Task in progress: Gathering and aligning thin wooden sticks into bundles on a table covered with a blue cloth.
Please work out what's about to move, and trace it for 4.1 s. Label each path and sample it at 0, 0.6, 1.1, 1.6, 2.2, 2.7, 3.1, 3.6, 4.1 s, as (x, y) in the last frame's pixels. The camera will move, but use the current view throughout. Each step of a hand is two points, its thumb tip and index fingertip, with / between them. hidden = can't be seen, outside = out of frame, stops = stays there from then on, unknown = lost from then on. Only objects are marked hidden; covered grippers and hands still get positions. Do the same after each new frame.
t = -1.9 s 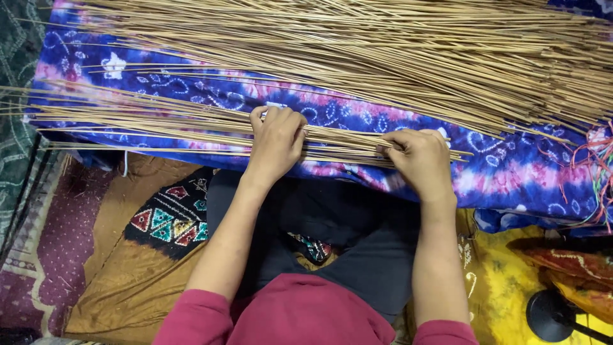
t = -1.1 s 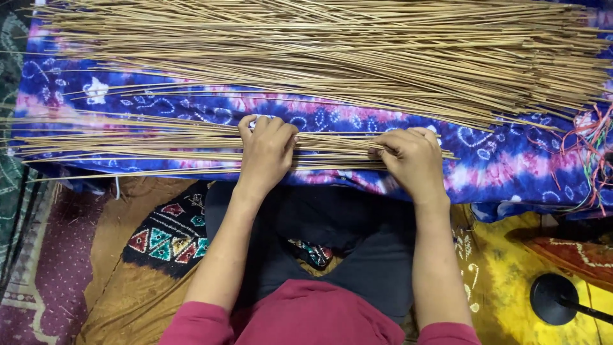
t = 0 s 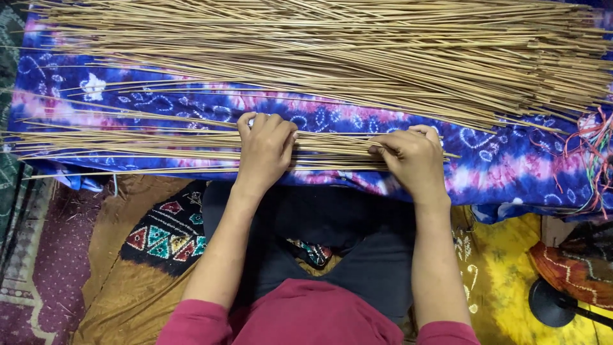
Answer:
left hand: (297, 133)/(294, 132) (295, 130)/(295, 130) (297, 130)/(294, 131) (295, 129)/(294, 130) (294, 168)/(288, 131) (299, 164)/(281, 141) (295, 164)/(283, 136) (269, 141)/(260, 154) (279, 139)/(266, 157)
right hand: (375, 147)/(372, 144) (371, 144)/(371, 141) (373, 143)/(372, 142) (375, 140)/(374, 139) (368, 173)/(372, 138) (369, 184)/(381, 169) (386, 171)/(385, 158) (358, 173)/(371, 142) (451, 143)/(422, 122)

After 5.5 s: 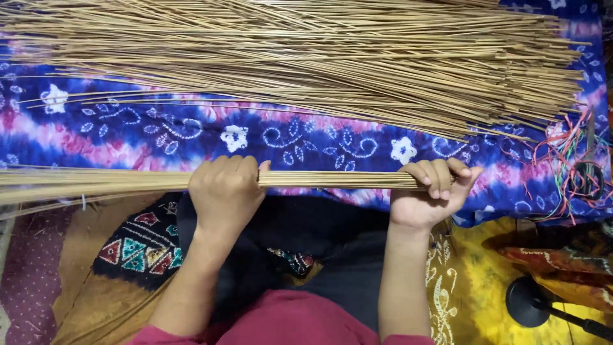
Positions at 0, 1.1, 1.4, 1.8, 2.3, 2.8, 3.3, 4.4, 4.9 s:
small bundle of thin wooden sticks: (196, 180) (203, 154) (208, 157) (198, 148) (186, 152) (199, 150) stops
left hand: (269, 155)/(245, 182) (251, 142)/(236, 156) (278, 145)/(265, 160) (268, 148)/(257, 149) (263, 147)/(261, 156) (273, 142)/(263, 151) (279, 140)/(261, 156) (273, 144)/(259, 159) (274, 144)/(261, 161)
right hand: (476, 169)/(471, 176) (456, 148)/(417, 137) (432, 151)/(394, 148) (408, 154)/(394, 146) (398, 153)/(389, 157) (435, 153)/(400, 142) (391, 161)/(382, 157) (460, 159)/(414, 142) (371, 199)/(372, 180)

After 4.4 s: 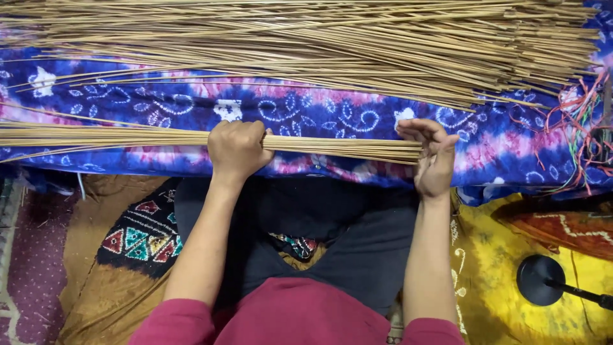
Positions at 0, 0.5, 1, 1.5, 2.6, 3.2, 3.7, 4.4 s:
small bundle of thin wooden sticks: (196, 138) (193, 135) (180, 138) (191, 142) (175, 141) (183, 142) (195, 140) (188, 141)
left hand: (268, 127)/(255, 142) (268, 126)/(256, 143) (236, 138)/(233, 144) (240, 127)/(230, 145) (230, 122)/(223, 141) (265, 149)/(256, 145) (264, 128)/(257, 144) (262, 122)/(252, 144)
right hand: (461, 136)/(414, 122) (369, 181)/(371, 162) (399, 144)/(403, 150) (464, 123)/(414, 99) (379, 143)/(388, 162) (420, 132)/(406, 147) (466, 117)/(411, 95) (394, 135)/(406, 165)

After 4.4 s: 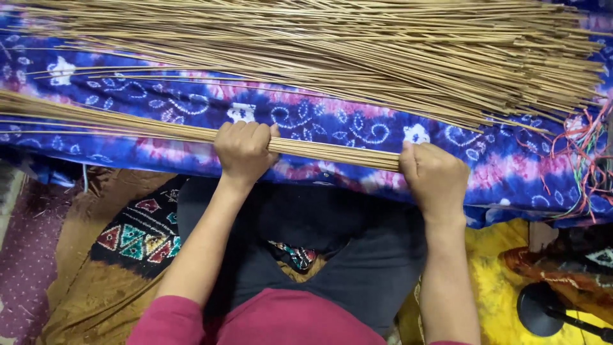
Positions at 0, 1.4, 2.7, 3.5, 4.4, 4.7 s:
small bundle of thin wooden sticks: (199, 134) (202, 126) (196, 120) (200, 128) (193, 132) (195, 127)
left hand: (274, 121)/(262, 142) (303, 143)/(272, 136) (306, 139)/(277, 131) (309, 149)/(274, 141) (307, 146)/(273, 134) (309, 147)/(277, 134)
right hand: (404, 143)/(414, 173) (450, 128)/(405, 144) (415, 135)/(398, 149) (475, 130)/(426, 111) (385, 145)/(406, 145) (372, 157)/(389, 150)

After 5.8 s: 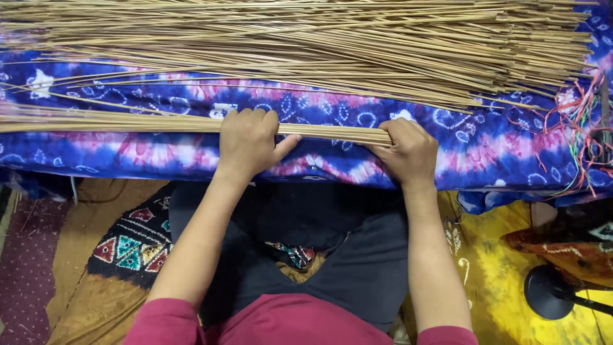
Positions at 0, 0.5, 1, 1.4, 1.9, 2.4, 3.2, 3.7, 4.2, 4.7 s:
left hand: (302, 134)/(268, 131) (303, 138)/(264, 138) (303, 138)/(266, 138) (299, 136)/(264, 133) (299, 137)/(268, 126) (302, 134)/(266, 126) (274, 115)/(259, 133) (267, 116)/(258, 131) (279, 123)/(268, 129) (269, 130)/(261, 141)
right hand: (360, 138)/(379, 133) (374, 142)/(377, 117) (434, 111)/(380, 109) (406, 110)/(370, 126) (409, 111)/(389, 110) (401, 121)/(389, 131) (449, 120)/(407, 92) (386, 118)/(363, 135) (380, 122)/(390, 154) (398, 130)/(380, 140)

